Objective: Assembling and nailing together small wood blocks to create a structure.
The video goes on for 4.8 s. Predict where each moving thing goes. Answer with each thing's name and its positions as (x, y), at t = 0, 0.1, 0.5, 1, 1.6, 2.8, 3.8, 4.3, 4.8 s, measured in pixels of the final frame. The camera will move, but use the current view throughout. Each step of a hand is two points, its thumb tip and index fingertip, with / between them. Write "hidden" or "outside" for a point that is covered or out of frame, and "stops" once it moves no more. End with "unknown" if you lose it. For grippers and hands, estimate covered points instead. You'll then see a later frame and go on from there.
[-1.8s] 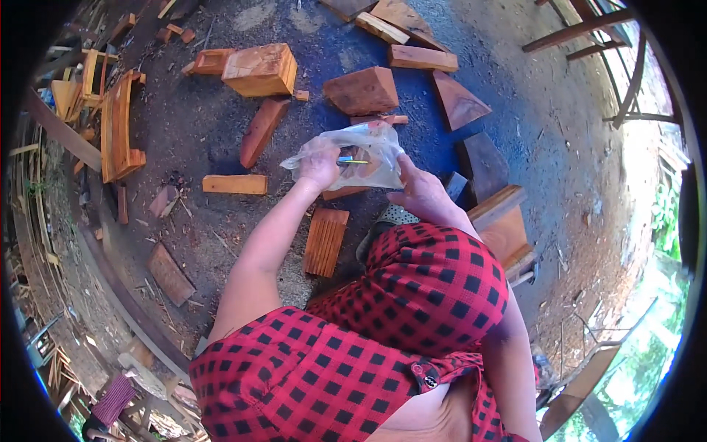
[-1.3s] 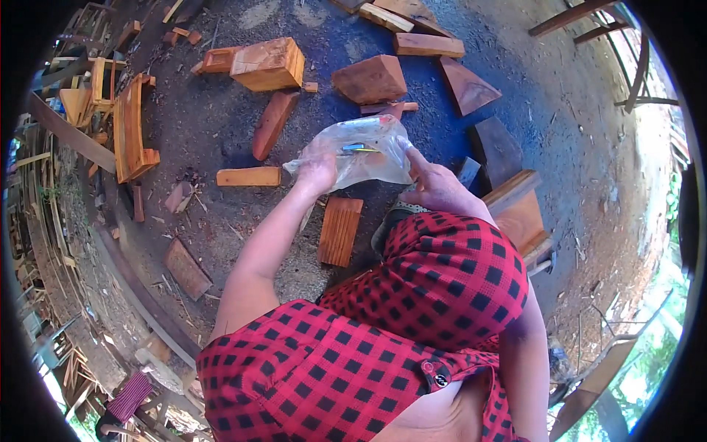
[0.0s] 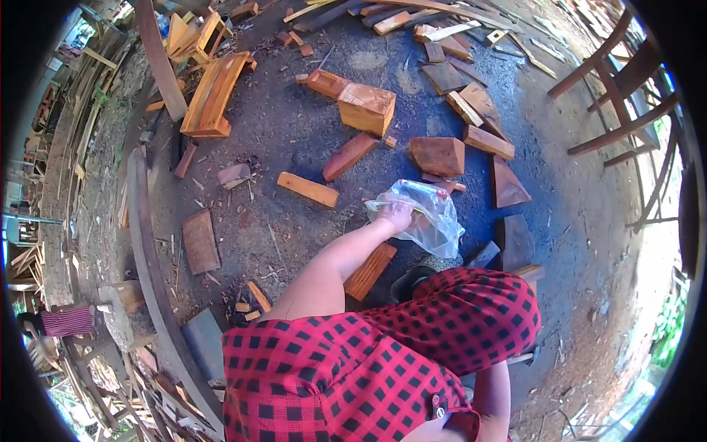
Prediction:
clear plastic bag: (425, 215) (429, 217) (437, 218) (436, 217) (441, 217) (424, 225) stops
wide blue strip of nails: hidden hidden hidden hidden hidden hidden (560, 292) (531, 345) (532, 342)
left hand: (409, 211)/(410, 209) (412, 211)/(412, 209) (434, 189)/(440, 185) (413, 198)/(411, 193) (419, 207)/(416, 194) (404, 174)/(400, 170) (573, 275)/(587, 269) (545, 343)/(556, 338) (546, 338)/(558, 328)
right hand: (463, 286)/(462, 274) (462, 309)/(464, 294) (483, 354)/(492, 339) outside/(520, 438) (498, 441)/(500, 439) (501, 435)/(512, 428) (550, 349)/(557, 344) (531, 347)/(533, 342) (499, 344)/(499, 341)

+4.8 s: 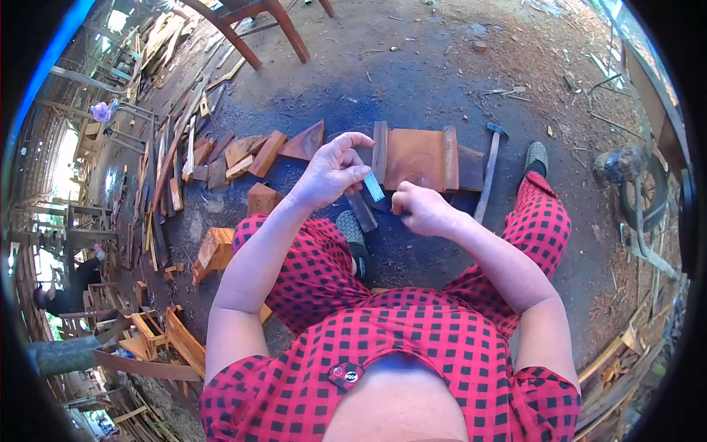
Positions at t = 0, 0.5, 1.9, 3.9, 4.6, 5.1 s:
wide blue strip of nails: (373, 186) (390, 181) (394, 181) hidden hidden hidden
left hand: (370, 168)/(371, 146) (387, 172)/(390, 160) (396, 189)/(396, 186) (409, 179)/(404, 174) (410, 175)/(408, 168) (407, 163)/(406, 163)
right hand: (397, 212)/(399, 209) (395, 185)/(392, 186) (404, 176)/(398, 180) (420, 162)/(413, 165) (418, 160)/(411, 165) (418, 155)/(412, 156)

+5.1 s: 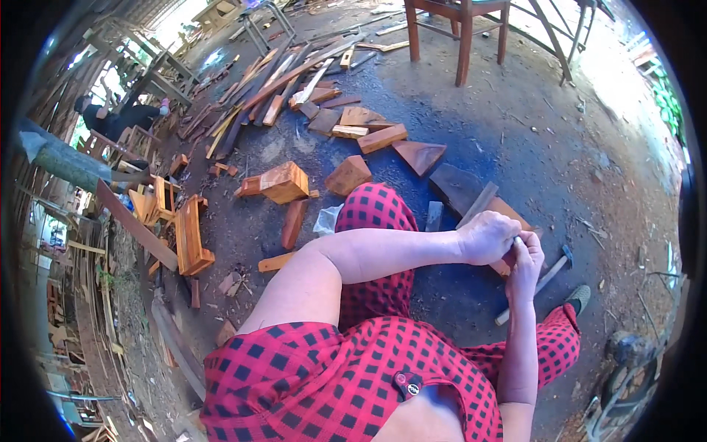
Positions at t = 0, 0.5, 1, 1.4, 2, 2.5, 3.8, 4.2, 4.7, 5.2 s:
wide blue strip of nails: hidden hidden hidden hidden (511, 231) (498, 222) (513, 230) (519, 228) hidden hidden
left hand: (512, 238)/(510, 237) (514, 248)/(517, 234) (513, 234)/(510, 232) (520, 248)/(523, 237) (519, 228)/(517, 229) (502, 220)/(501, 222) (514, 232)/(512, 231) (518, 231)/(517, 229) (527, 238)/(528, 233) (521, 240)/(521, 233)
right hand: (521, 237)/(516, 235) (523, 230)/(519, 230) (520, 232)/(516, 228) (522, 235)/(517, 229) (514, 241)/(515, 233) (506, 254)/(507, 247) (521, 228)/(517, 227) (524, 230)/(521, 229) (533, 233)/(527, 230) (530, 231)/(526, 234)

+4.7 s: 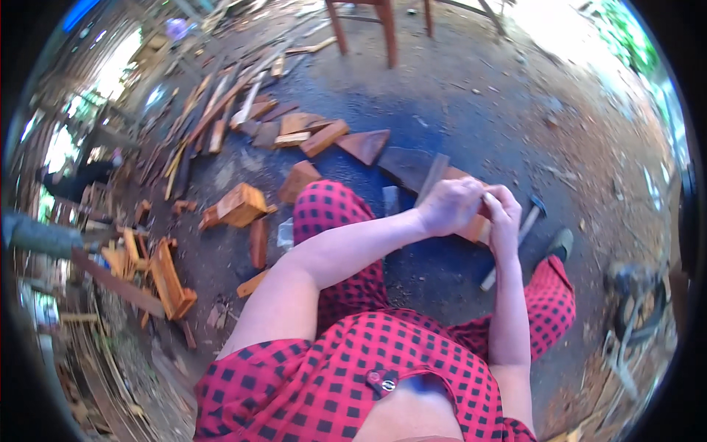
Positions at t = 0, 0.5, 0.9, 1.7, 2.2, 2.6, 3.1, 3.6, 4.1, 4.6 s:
clear plastic bag: (286, 233) (286, 233) (286, 233) (286, 233) (286, 233) (286, 233) (286, 233) (286, 233) (286, 233) (307, 230)
wide blue strip of nails: hidden hidden hidden hidden hidden (452, 187) (460, 193) (300, 150) hidden hidden
left hand: (482, 202)/(482, 197) (478, 205)/(476, 198) (476, 199)/(474, 190) (474, 207)/(468, 199) (466, 209)/(459, 198) (456, 189)/(458, 187) (465, 194)/(463, 194) (309, 130)/(319, 131) (294, 223)/(297, 220) (320, 240)/(323, 239)
right hand: (488, 195)/(481, 194) (486, 194)/(483, 198) (487, 191)/(481, 194) (480, 193)/(477, 200) (474, 197)/(471, 201) (475, 188)/(472, 188) (469, 191)/(466, 191) (512, 190)/(507, 189) (546, 218)/(542, 222) (523, 226)/(523, 232)

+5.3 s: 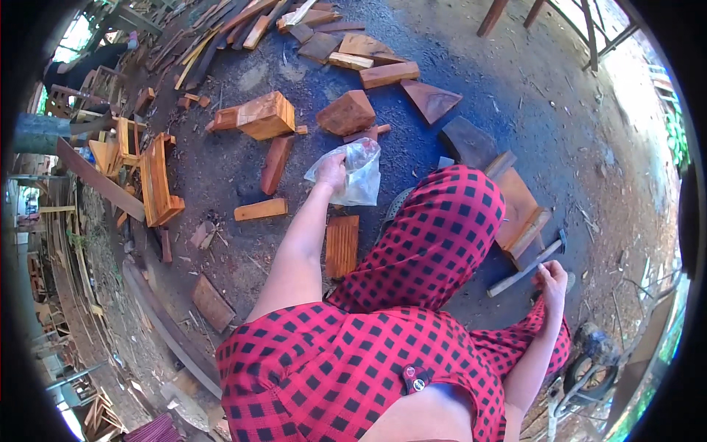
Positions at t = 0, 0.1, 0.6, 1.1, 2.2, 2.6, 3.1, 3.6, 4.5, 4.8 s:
narrow blue strip of nails: hidden hidden hidden hidden (550, 207) (559, 254) (562, 263) (559, 263) hidden hidden
left hand: (344, 166)/(350, 157) (343, 165)/(348, 156) (389, 136)/(386, 124) (519, 210)/(511, 194) (558, 200)/(553, 195) (562, 253)/(559, 251) (558, 264)/(556, 263) (556, 266)/(554, 265) (557, 262)/(559, 260) (557, 255)/(555, 253)
right hand: (542, 265)/(541, 270) (541, 265)/(540, 271) (518, 228)/(518, 228) (475, 204)/(488, 198) (551, 210)/(550, 205) (562, 263)/(558, 263) (567, 269)/(562, 266) (564, 268)/(561, 265) (563, 260)/(563, 257) (566, 257)/(563, 253)

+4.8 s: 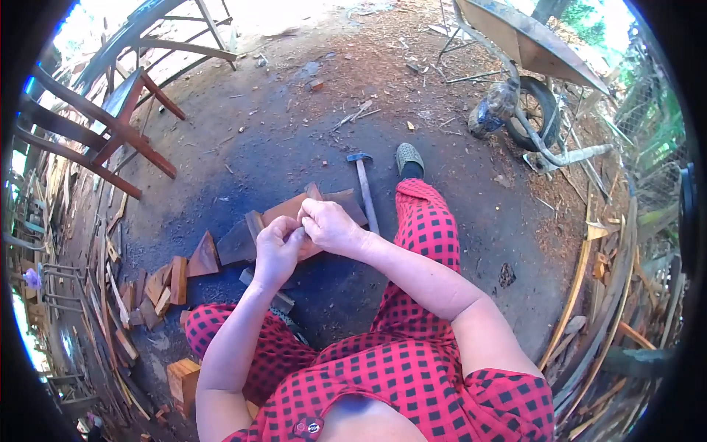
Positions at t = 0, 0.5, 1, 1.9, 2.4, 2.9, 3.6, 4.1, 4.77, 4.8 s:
left hand: (299, 232)/(298, 232) (297, 235)/(303, 234) (307, 238)/(308, 241) (302, 235)/(295, 238) (311, 232)/(300, 229) (314, 247)/(304, 235) (295, 235)/(296, 239) (301, 238)/(301, 239) (297, 223)/(295, 222) (297, 224)/(296, 222)
right hand: (304, 220)/(303, 220) (305, 227)/(305, 228) (309, 232)/(310, 233) (301, 228)/(298, 229) (309, 215)/(303, 219) (305, 222)/(297, 225) (304, 203)/(294, 197) (315, 205)/(305, 200) (309, 206)/(301, 194) (309, 206)/(301, 193)

